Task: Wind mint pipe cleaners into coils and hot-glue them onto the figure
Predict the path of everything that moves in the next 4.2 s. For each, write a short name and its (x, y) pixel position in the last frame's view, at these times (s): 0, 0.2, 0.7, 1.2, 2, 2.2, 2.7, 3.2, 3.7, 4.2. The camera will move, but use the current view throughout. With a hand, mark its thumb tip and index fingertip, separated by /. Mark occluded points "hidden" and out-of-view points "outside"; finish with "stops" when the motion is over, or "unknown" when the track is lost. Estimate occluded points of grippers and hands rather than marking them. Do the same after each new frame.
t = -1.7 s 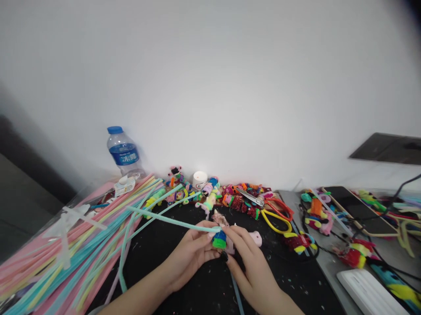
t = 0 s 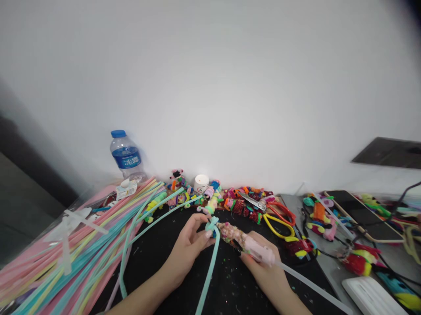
pink hot glue gun: (250, 245) (250, 244) (250, 246) (250, 246) (250, 243) (250, 243) (252, 243) (248, 249) (247, 248) (241, 238)
left hand: (212, 230)/(208, 225) (212, 229)/(209, 225) (212, 230)/(209, 224) (213, 231)/(210, 224) (210, 228)/(209, 224) (210, 227)/(208, 223) (211, 228)/(208, 221) (210, 229)/(209, 222) (208, 227)/(207, 219) (204, 222)/(205, 214)
right hand: (242, 248)/(246, 256) (243, 248)/(246, 255) (244, 250)/(248, 256) (244, 252)/(250, 259) (243, 248)/(250, 256) (243, 246)/(250, 255) (244, 246)/(243, 245) (242, 246)/(240, 246) (243, 245)/(240, 243) (246, 243)/(241, 234)

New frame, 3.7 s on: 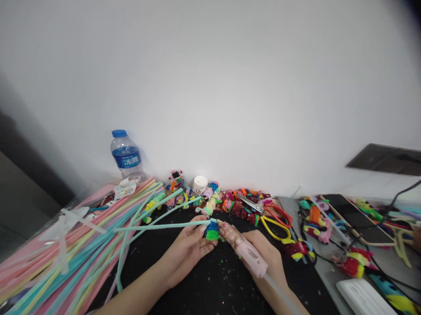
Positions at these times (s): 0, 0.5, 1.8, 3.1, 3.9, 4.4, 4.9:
blue-green figure with mint pipe cleaner: (212, 230) (210, 227) (216, 237) (216, 240) (219, 245) (218, 244) (217, 243)
pink hot glue gun: (245, 249) (239, 240) (229, 250) stops
left hand: (207, 227)/(207, 220) (203, 223)/(205, 215) (216, 240)/(215, 235) (216, 243)/(215, 238) (218, 251)/(222, 246) stops
right hand: (242, 247)/(238, 244) (244, 245)/(239, 235) (242, 268)/(225, 242) (240, 268)/(224, 243) (240, 257)/(231, 257) stops

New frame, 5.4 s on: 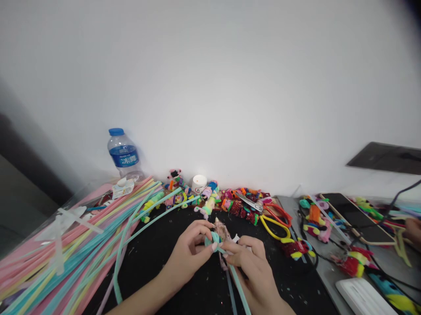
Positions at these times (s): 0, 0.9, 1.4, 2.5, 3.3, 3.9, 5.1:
blue-green figure with mint pipe cleaner: (214, 242) (212, 243) (218, 256) (226, 272) (225, 270) (219, 267) (223, 255)
left hand: (216, 243)/(212, 245) (215, 249)/(210, 246) (218, 265)/(216, 258) (227, 278)/(223, 272) (225, 266)/(222, 265) (225, 277)/(221, 261) (222, 257)/(221, 252)
right hand: (238, 260)/(228, 264) (237, 258)/(230, 257) (242, 258)/(234, 259) (237, 254)/(232, 261) (234, 251)/(231, 262) (233, 254)/(230, 265) (234, 249)/(233, 255)

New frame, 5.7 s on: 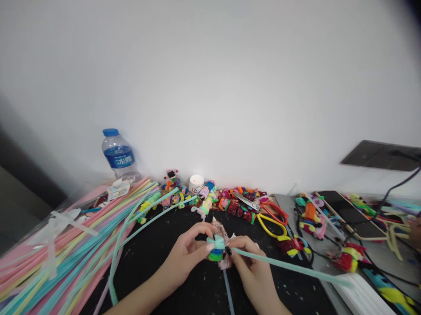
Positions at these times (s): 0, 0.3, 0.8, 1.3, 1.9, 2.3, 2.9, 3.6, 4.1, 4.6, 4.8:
left hand: (215, 246)/(214, 241) (215, 247)/(214, 242) (216, 247)/(215, 242) (216, 248)/(214, 243) (217, 255)/(212, 243) (218, 254)/(214, 238) (219, 254)/(218, 238) (221, 257)/(219, 245) (220, 254)/(219, 239) stops
right hand: (229, 247)/(227, 252) (229, 248)/(227, 256) (233, 252)/(225, 252) (233, 250)/(226, 249) (234, 251)/(222, 249) (232, 252)/(220, 248) (233, 251)/(222, 246) (229, 255)/(226, 257) (231, 256)/(230, 265) stops

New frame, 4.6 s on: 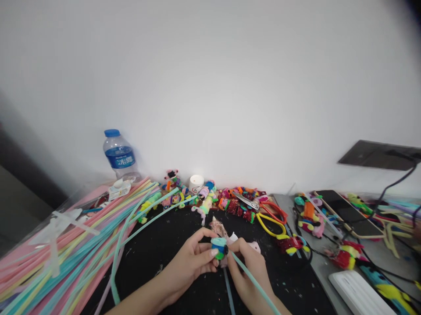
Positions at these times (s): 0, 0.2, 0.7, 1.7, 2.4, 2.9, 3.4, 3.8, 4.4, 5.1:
blue-green figure with mint pipe cleaner: (219, 248) (219, 247) (219, 245) (203, 219) (206, 223) stops
pink hot glue gun: (228, 245) (228, 245) (228, 245) (226, 245) (236, 248) (236, 246) (237, 245) (237, 245) (240, 243) (241, 241)
left hand: (220, 250)/(218, 241) (220, 251)/(218, 240) (219, 244)/(218, 241) (201, 222)/(200, 212) (203, 225)/(203, 217) (203, 225)/(203, 217) (203, 225)/(203, 217) (203, 226)/(202, 216) stops
right hand: (230, 251)/(230, 262) (231, 251)/(231, 263) (231, 255)/(228, 265) (240, 254)/(228, 234) (230, 254)/(237, 262) (231, 253)/(237, 261) (232, 252)/(240, 261) (232, 250)/(240, 259) (234, 250)/(242, 258) (233, 247)/(245, 257)

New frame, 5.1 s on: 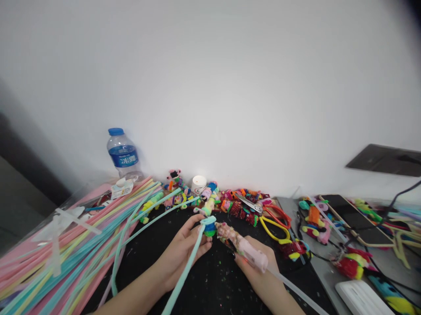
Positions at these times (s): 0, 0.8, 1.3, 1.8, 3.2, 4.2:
blue-green figure with mint pipe cleaner: (209, 226) (206, 222) (207, 225) (218, 240) (223, 250) (223, 250)
pink hot glue gun: (244, 247) (243, 246) (227, 245) stops
left hand: (206, 229)/(204, 216) (204, 224)/(200, 213) (204, 227)/(205, 221) (220, 255)/(219, 237) (223, 259)/(220, 241) (223, 257)/(220, 240)
right hand: (236, 251)/(248, 263) (238, 249)/(241, 255) (238, 260)/(229, 231) (237, 259)/(234, 268) (238, 250)/(237, 265) (235, 253)/(232, 270)

